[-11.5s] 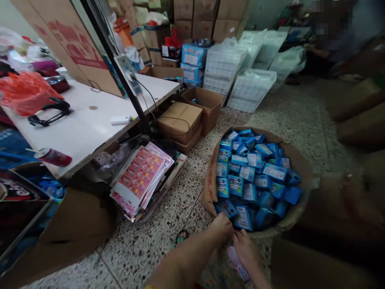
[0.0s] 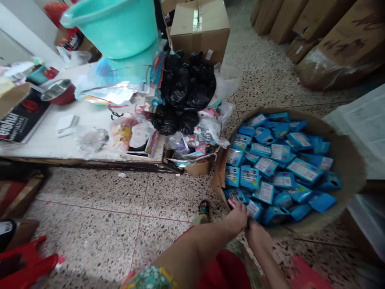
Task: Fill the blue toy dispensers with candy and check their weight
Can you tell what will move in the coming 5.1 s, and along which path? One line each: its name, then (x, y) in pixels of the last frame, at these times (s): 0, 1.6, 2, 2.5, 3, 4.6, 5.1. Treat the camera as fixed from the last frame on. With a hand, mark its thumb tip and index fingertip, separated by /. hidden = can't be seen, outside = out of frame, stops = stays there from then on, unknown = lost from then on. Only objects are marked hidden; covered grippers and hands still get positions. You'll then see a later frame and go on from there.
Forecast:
cardboard box of blue toy dispensers: (286, 170) (223, 205) (247, 192) (212, 208) (166, 217) outside (23, 285)
small pink candy packet: (233, 204) (181, 205) (195, 195) (164, 206) (124, 218) (10, 261) outside
left hand: (245, 222)/(243, 216) (177, 224)/(183, 222) (192, 212)/(197, 212) (158, 226)/(164, 224) (113, 242)/(121, 238) outside outside
right hand: (251, 227)/(246, 226) (172, 231)/(175, 232) (186, 218)/(187, 222) unknown

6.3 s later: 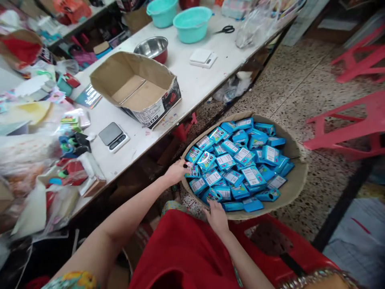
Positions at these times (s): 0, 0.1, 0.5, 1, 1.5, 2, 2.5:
cardboard box of blue toy dispensers: (242, 165) (243, 164) (247, 165) (249, 166) (249, 167) (245, 167) (235, 168)
small pink candy packet: (182, 165) (180, 163) (154, 212) (155, 243) (159, 250) (182, 206) (219, 230)
left hand: (184, 173)/(188, 173) (180, 172)/(184, 171) (153, 215)/(154, 202) (152, 251)/(153, 233) (163, 252)/(158, 241) (181, 214)/(184, 204) (207, 223)/(209, 201)
right hand: (206, 208)/(208, 202) (207, 209)/(208, 203) (213, 211)/(214, 207) (217, 210)/(218, 209) (215, 208)/(214, 207) (210, 207)/(217, 200) (222, 212)/(224, 212)

